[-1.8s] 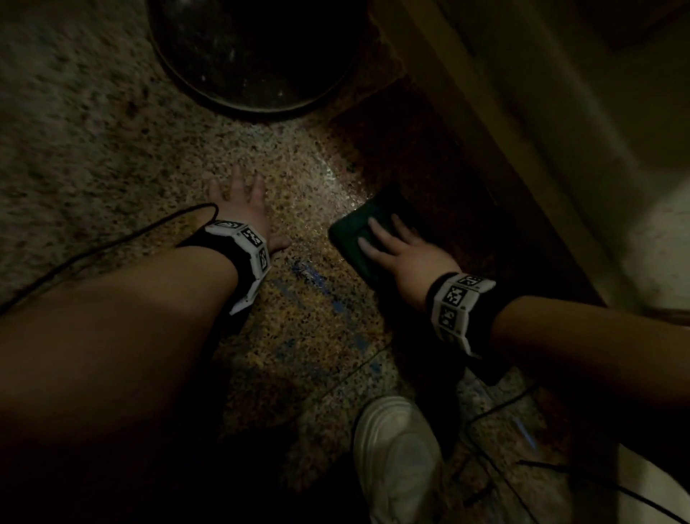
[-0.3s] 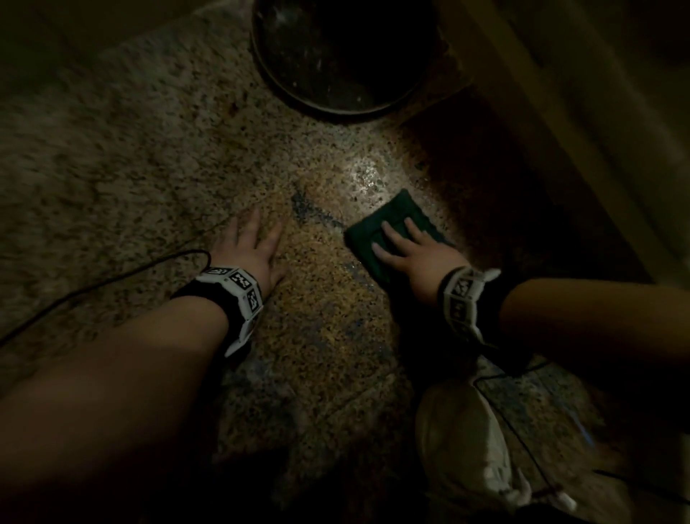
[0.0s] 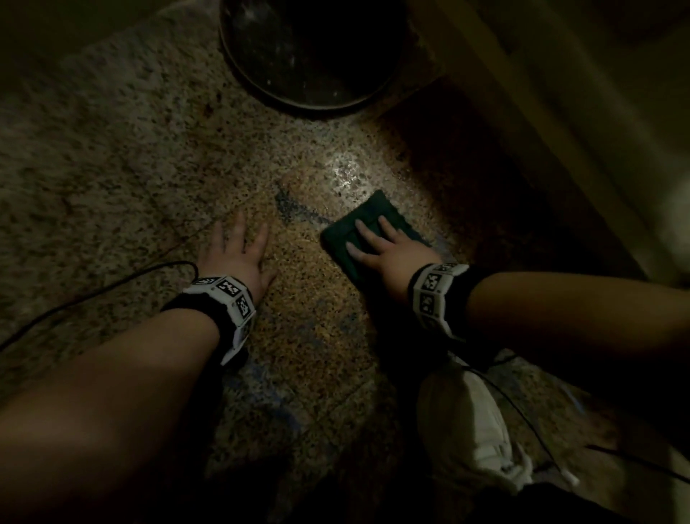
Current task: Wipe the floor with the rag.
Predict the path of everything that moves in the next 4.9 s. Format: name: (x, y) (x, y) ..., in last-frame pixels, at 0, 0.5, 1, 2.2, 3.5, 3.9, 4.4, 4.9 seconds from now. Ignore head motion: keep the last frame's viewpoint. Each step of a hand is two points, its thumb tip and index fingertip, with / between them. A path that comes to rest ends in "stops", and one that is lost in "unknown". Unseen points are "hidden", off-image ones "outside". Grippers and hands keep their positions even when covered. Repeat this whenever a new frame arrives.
dark green rag: (372, 240) (349, 257) (318, 235) (341, 235) (299, 283) (252, 271) (255, 347) (206, 315)
left hand: (278, 266)/(264, 221) (244, 270)/(218, 224) (233, 271)/(220, 231) (245, 273)/(238, 226) (159, 384)/(107, 351) (170, 392)/(109, 360) (166, 398)/(112, 363) (156, 411)/(117, 370)
right hand: (387, 268)/(343, 243) (368, 282)/(325, 266) (342, 252)/(295, 239) (363, 254)/(323, 234) (323, 304)/(279, 287) (270, 295)/(227, 269) (276, 376)/(230, 352) (233, 342)/(181, 315)

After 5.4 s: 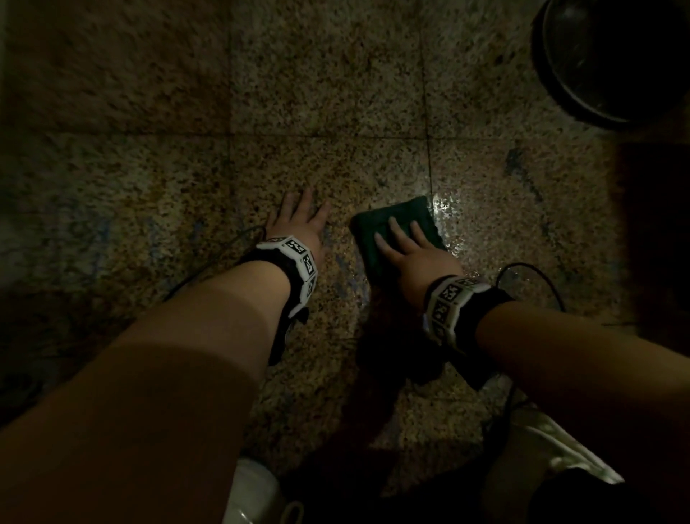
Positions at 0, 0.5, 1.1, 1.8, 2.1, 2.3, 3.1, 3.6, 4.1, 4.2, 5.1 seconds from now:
dark green rag: (398, 240) (374, 222) (351, 198) (324, 205) (322, 220) (318, 237) (294, 236) (300, 229) (286, 241) (283, 250) (260, 263)
left hand: (328, 245)/(326, 199) (317, 251)/(303, 204) (309, 249)/(286, 201) (275, 237)/(263, 199) (274, 236)/(262, 199) (259, 237)/(248, 199) (239, 234)/(229, 196) (323, 251)/(319, 213) (295, 260)/(308, 227) (290, 269)/(305, 235) (255, 281)/(286, 245)
right hand: (410, 270)/(373, 232) (387, 259)/(350, 216) (351, 235)/(324, 186) (317, 245)/(296, 194) (316, 261)/(294, 213) (318, 279)/(291, 233) (302, 244)/(297, 227) (384, 236)/(375, 193) (384, 234)/(374, 193) (383, 232)/(370, 193) (341, 224)/(332, 182)

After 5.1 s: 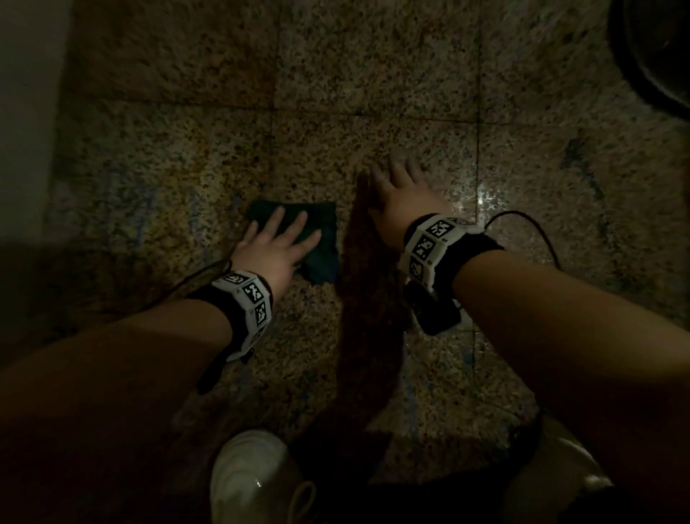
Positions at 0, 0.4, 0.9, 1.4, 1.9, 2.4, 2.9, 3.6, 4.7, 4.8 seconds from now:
dark green rag: (293, 241) (294, 196) (279, 242) (286, 196) (265, 240) (253, 236) (239, 200) (217, 214) (191, 193) (191, 207)
left hand: (287, 258)/(320, 225) (285, 217)/(320, 182) (264, 261)/(305, 228) (278, 218)/(312, 182) (243, 253)/(292, 222) (238, 254)/(278, 220) (231, 218)/(260, 182) (215, 233)/(240, 195) (195, 212)/(212, 178) (195, 225)/(209, 192)
right hand: (378, 207)/(373, 164) (367, 223)/(362, 181) (357, 231)/(348, 188) (359, 235)/(345, 190) (337, 236)/(323, 194) (342, 235)/(323, 192) (342, 243)/(321, 198) (323, 248)/(308, 197) (307, 246)/(284, 198) (308, 244)/(285, 198)

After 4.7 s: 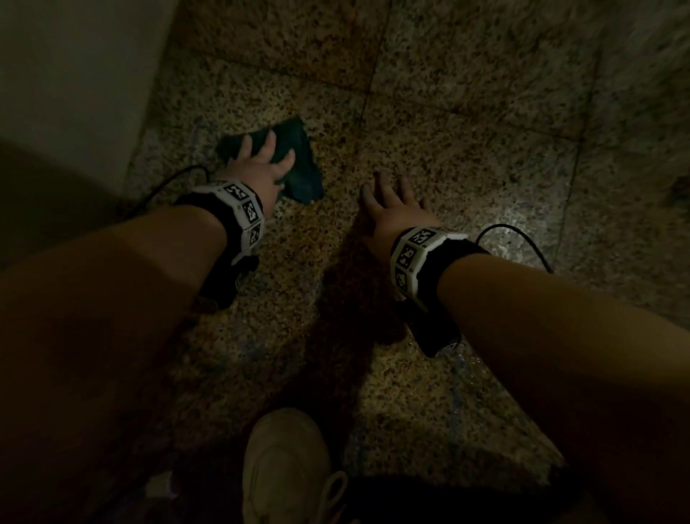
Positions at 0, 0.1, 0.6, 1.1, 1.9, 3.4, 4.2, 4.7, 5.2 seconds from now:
dark green rag: (272, 163) (269, 176) (252, 184) (242, 202) (240, 195) (197, 132) (174, 196) (182, 190) (165, 256)
left hand: (273, 183)/(293, 151) (270, 195)/(288, 165) (248, 202)/(270, 169) (248, 223)/(262, 189) (250, 212)/(259, 183) (197, 148)/(205, 115) (172, 241)/(152, 193) (205, 210)/(201, 172) (182, 276)/(191, 240)
right hand: (375, 237)/(361, 185) (377, 235)/(361, 185) (371, 229)/(356, 176) (366, 205)/(352, 166) (362, 211)/(336, 164) (337, 213)/(341, 164) (344, 228)/(322, 180) (322, 235)/(331, 190) (311, 243)/(332, 193)

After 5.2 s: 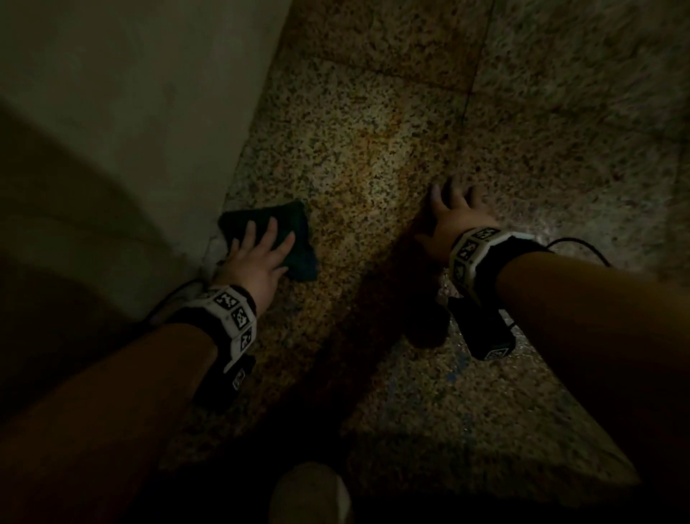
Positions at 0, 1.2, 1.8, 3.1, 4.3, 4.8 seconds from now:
dark green rag: (268, 243) (291, 239) (312, 214) (386, 239) (446, 255) (470, 247)
left hand: (284, 263)/(290, 229) (309, 257)/(317, 225) (333, 236)/(338, 204) (405, 259)/(418, 229) (463, 285)/(482, 256) (486, 289)/(501, 258)
right hand: (412, 234)/(431, 187) (413, 233)/(432, 187) (436, 227)/(443, 183) (537, 240)/(502, 193) (533, 238)/(500, 198) (539, 217)/(505, 197)

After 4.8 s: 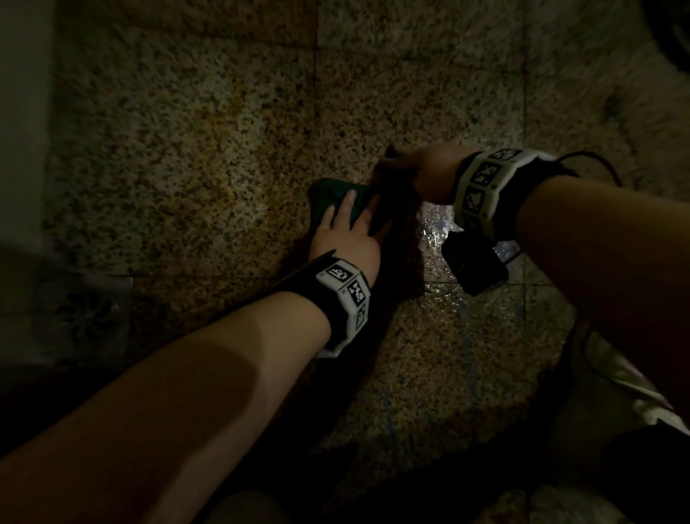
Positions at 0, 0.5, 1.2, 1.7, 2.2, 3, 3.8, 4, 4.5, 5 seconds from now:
dark green rag: (354, 219) (354, 224) (393, 259) (396, 215) (413, 253) (436, 243) (456, 225) (476, 262) (480, 211) (496, 262)
left hand: (376, 259)/(387, 224) (281, 201)/(272, 159) (337, 216)/(305, 158) (335, 218)/(306, 160) (338, 218)/(304, 159) (358, 227)/(307, 162) (358, 227)/(307, 162) (358, 227)/(306, 161) (357, 227)/(306, 162) (391, 237)/(376, 176)
right hand: (410, 175)/(378, 160) (349, 240)/(349, 190) (391, 269)/(379, 229) (394, 235)/(381, 188) (409, 272)/(399, 230) (432, 267)/(426, 234) (448, 243)/(442, 201) (471, 278)/(462, 235) (468, 226)/(464, 188) (503, 280)/(485, 240)

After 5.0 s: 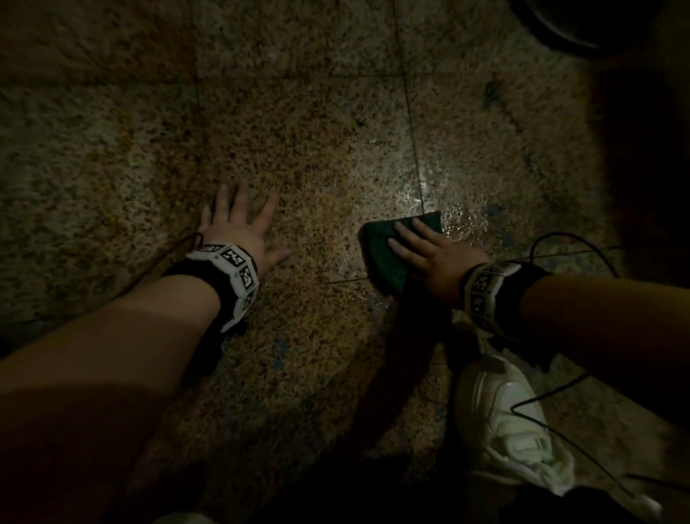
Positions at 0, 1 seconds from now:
dark green rag: (402, 253) (402, 229)
left hand: (293, 245)/(271, 189) (328, 236)/(322, 173)
right hand: (411, 268)/(390, 234) (407, 251)/(380, 216)

